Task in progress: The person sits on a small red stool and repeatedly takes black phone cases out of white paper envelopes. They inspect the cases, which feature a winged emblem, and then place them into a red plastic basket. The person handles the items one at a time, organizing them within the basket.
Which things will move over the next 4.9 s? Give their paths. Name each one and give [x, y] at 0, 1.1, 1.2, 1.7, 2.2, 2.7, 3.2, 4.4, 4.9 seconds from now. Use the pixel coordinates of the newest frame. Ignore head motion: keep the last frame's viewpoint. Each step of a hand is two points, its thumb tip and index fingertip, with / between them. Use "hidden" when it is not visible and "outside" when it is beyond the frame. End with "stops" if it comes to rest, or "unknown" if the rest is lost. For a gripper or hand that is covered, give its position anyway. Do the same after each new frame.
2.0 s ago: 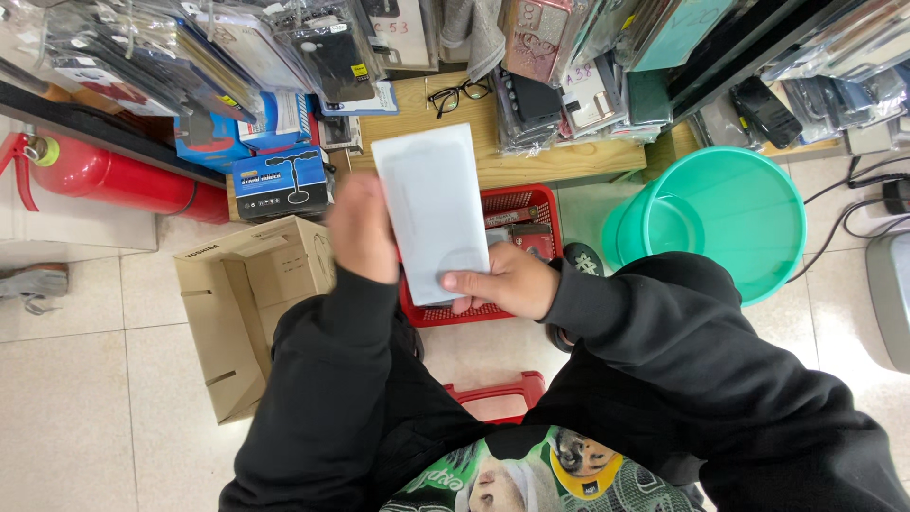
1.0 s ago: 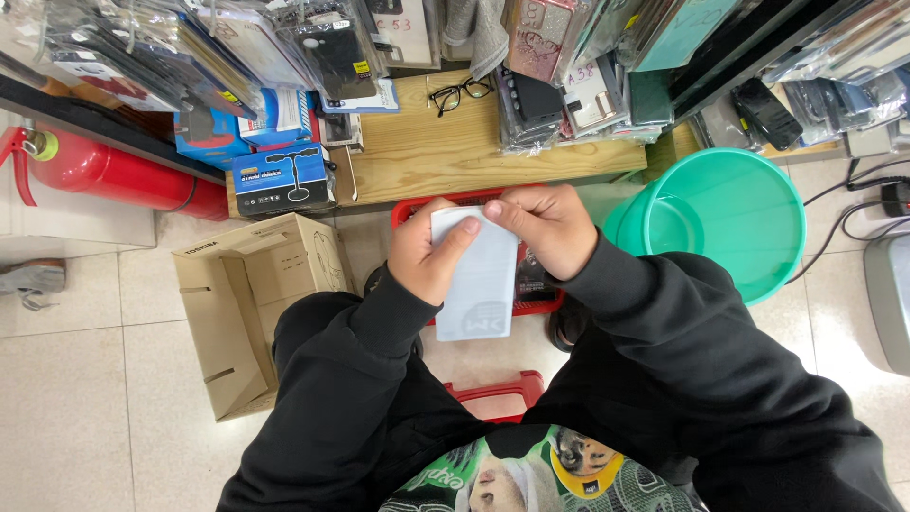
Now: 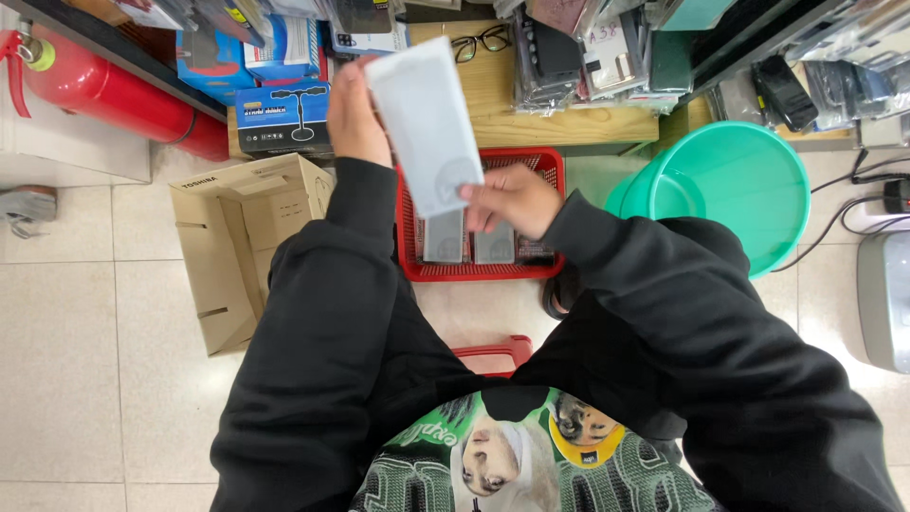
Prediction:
white paper envelope: [425, 128] [442, 199] [444, 200] [447, 210] stops
white paper envelope: [493, 245] [493, 245] [493, 245] [493, 245] [493, 245] [491, 222] [494, 224] [516, 40] [458, 152]
left hand: [351, 73]/[384, 70] [463, 225]/[431, 199] [461, 226]/[434, 202] [502, 232]/[485, 210] [501, 242]/[485, 215] [496, 237]/[474, 219] [496, 240]/[474, 225] [517, 59]/[496, 79] [407, 88]/[530, 107]
right hand: [461, 193]/[464, 215] [526, 194]/[522, 164] [534, 194]/[527, 156] [539, 199]/[529, 159] [537, 199]/[527, 164] [531, 205]/[526, 171] [534, 205]/[526, 171] [562, 110]/[563, 82] [472, 215]/[475, 235]

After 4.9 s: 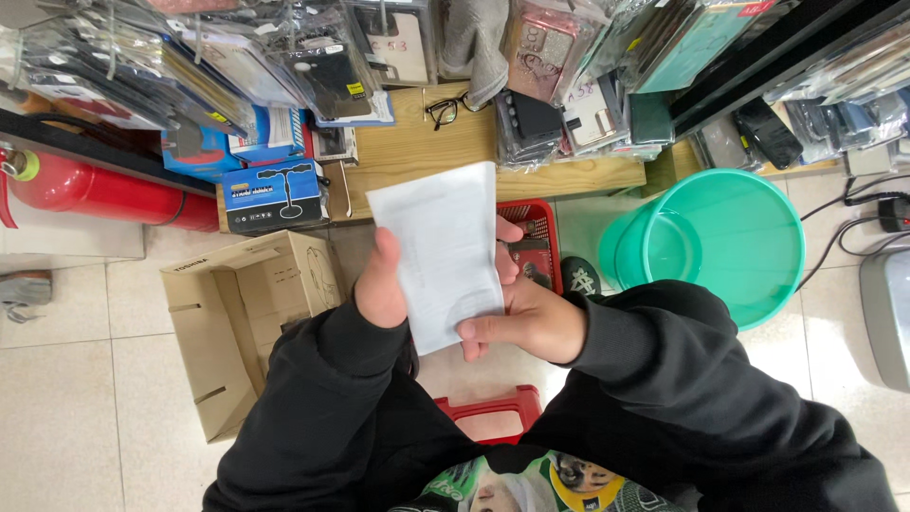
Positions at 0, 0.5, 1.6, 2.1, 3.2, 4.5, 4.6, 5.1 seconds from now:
white paper envelope: [442, 256] [462, 293] [548, 395] [556, 414] [478, 325] [407, 285] [421, 303] [451, 335]
black phone cover with winged emblem: hidden [461, 179] [559, 270] [607, 235] [483, 304] [432, 277] [449, 285] [480, 309]
left hand: [380, 230]/[512, 225] [431, 246]/[527, 251] [546, 359]/[584, 341] [540, 360]/[591, 342] [435, 237]/[523, 256] [378, 217]/[469, 230] [397, 225]/[483, 226] [440, 252]/[518, 249]
right hand: [460, 333]/[466, 352] [474, 324]/[464, 315] [605, 245]/[537, 190] [716, 157]/[625, 136] [552, 257]/[512, 192] [470, 391]/[421, 332] [479, 370]/[433, 311] [526, 300]/[490, 229]

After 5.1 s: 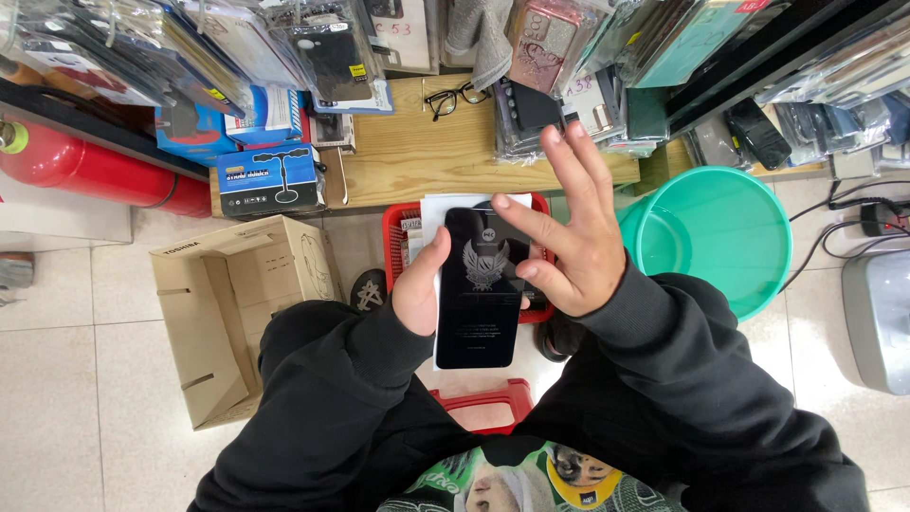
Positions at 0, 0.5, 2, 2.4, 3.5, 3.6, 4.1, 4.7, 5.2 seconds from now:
white paper envelope: [469, 277] [416, 235] [418, 239] [452, 274] [453, 273] [456, 271] [419, 234] [364, 206] [383, 226]
black phone cover with winged emblem: [481, 286] [432, 242] [432, 246] [466, 276] [465, 280] [470, 276] [432, 249] [372, 220] [395, 223]
left hand: [443, 227]/[520, 228] [368, 194]/[472, 201] [365, 194]/[463, 201] [429, 215]/[476, 207] [413, 227]/[499, 221] [417, 221]/[504, 221] [377, 207]/[429, 172] [295, 184]/[369, 143] [305, 186]/[382, 148]
right hand: [530, 271]/[495, 201] [469, 393]/[416, 329] [450, 403]/[402, 346] [473, 356]/[427, 291] [523, 276]/[505, 183] [519, 279]/[508, 179] [502, 323]/[469, 221] [506, 349]/[445, 270] [479, 387]/[428, 317]

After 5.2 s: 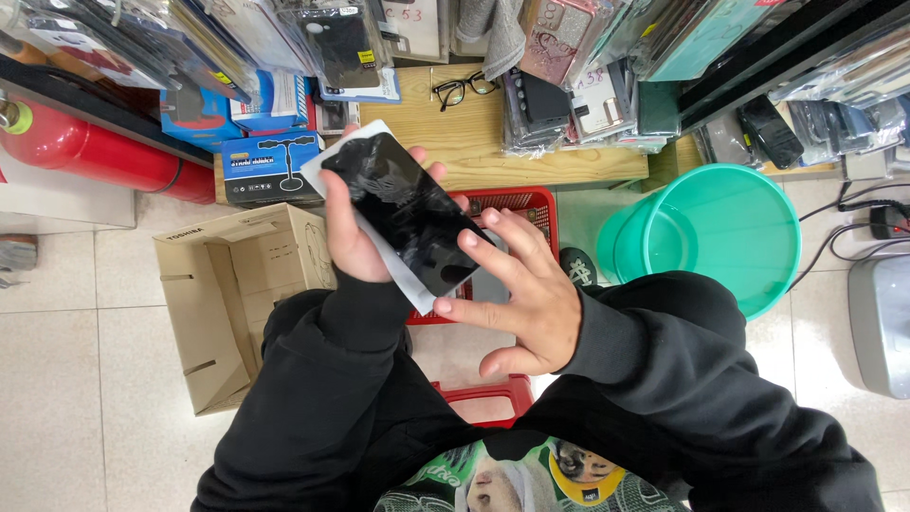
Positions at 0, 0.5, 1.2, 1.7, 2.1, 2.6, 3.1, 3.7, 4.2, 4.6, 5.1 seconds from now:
white paper envelope: [391, 216] [378, 213] [389, 214] [415, 228] [464, 265] [479, 250] [475, 240] [444, 237] [451, 238] [455, 240] [459, 242]
black phone cover with winged emblem: [404, 213] [385, 215] [396, 216] [436, 225] [494, 275] [499, 264] [509, 248] [552, 240] stops
left hand: [313, 174]/[392, 136] [296, 177]/[353, 129] [311, 181]/[349, 128] [396, 197]/[406, 136] [480, 265]/[499, 184] [520, 287]/[504, 185] [526, 275]/[485, 165] [445, 218]/[460, 153] [450, 216]/[465, 157] [449, 214]/[466, 158] [449, 207]/[475, 173]
right hand: [486, 381]/[436, 310] [512, 337]/[468, 269] [499, 362]/[452, 292] [496, 379]/[445, 311] [528, 327]/[479, 263] [543, 304]/[511, 214] [541, 230]/[521, 164] [623, 189]/[519, 159] [627, 182]/[528, 154] [622, 180]/[535, 151] [629, 180]/[536, 149]

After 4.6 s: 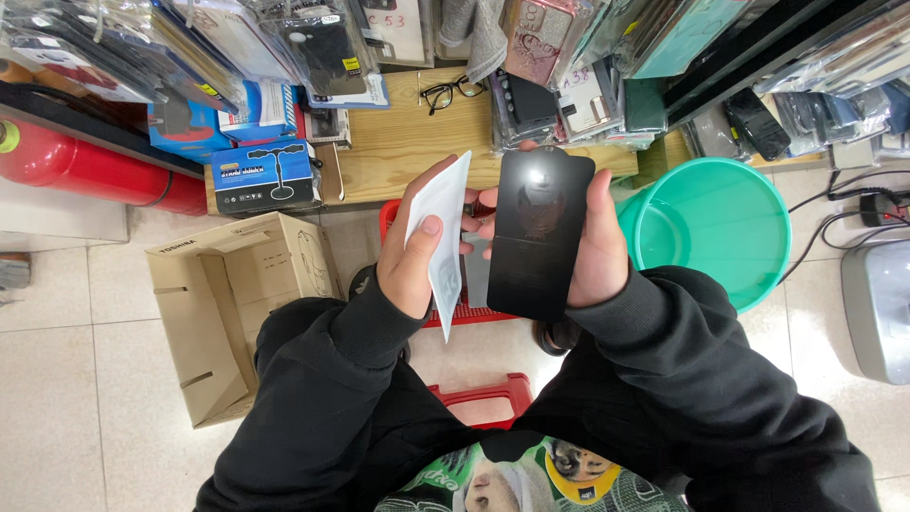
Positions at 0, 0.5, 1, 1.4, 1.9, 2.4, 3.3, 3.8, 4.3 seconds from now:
white paper envelope: [439, 243] [444, 245] [463, 249] [466, 237] [463, 241] [469, 240] [464, 249] [460, 240] [481, 251]
black phone cover with winged emblem: [539, 235] [538, 237] [558, 231] [545, 237] [544, 243] [558, 243] [590, 190] [574, 184] [530, 209]
left hand: [431, 218]/[448, 161] [432, 211]/[458, 176] [460, 213]/[448, 234] [467, 229]/[475, 226] [468, 235]/[451, 246] [474, 240]/[463, 239] [467, 226]/[474, 222] [478, 231]/[482, 220] [487, 240]/[492, 239]
right hand: [602, 179]/[517, 152] [609, 178]/[517, 150] [621, 224]/[572, 129] [595, 242]/[562, 137] [593, 238]/[556, 142] [614, 216]/[576, 127] [688, 149]/[647, 95] [654, 142]/[631, 120] [563, 181]/[580, 139]

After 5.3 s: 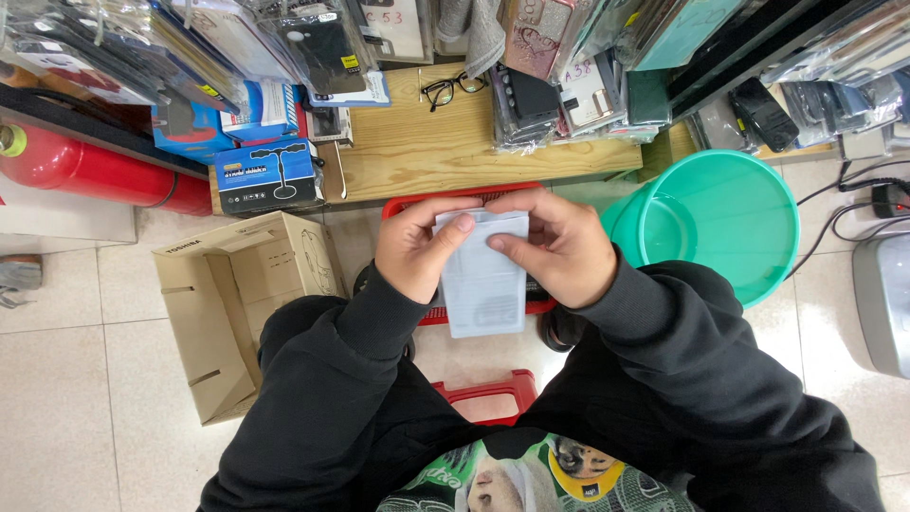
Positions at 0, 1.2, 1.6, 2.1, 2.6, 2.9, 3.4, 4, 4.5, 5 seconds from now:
white paper envelope: [483, 273] hidden [493, 280] [539, 303] [584, 333] [507, 253] [459, 257] [461, 243] [458, 245] [469, 245]
left hand: [474, 216]/[479, 203] [332, 156]/[368, 173] [423, 184]/[417, 218] [501, 219]/[476, 243] [496, 230]/[485, 226] [435, 195]/[438, 176] [412, 260]/[422, 247] [444, 275]/[429, 260] [460, 281]/[425, 253] [498, 277]/[482, 268]
right hand: [489, 237]/[485, 206] [444, 306]/[450, 318] [449, 307]/[453, 311] [522, 185]/[524, 176] [527, 173]/[524, 173] [606, 132]/[597, 128] [572, 146]/[563, 140] [557, 160]/[582, 165] [571, 163]/[590, 165] [586, 179]/[593, 158]

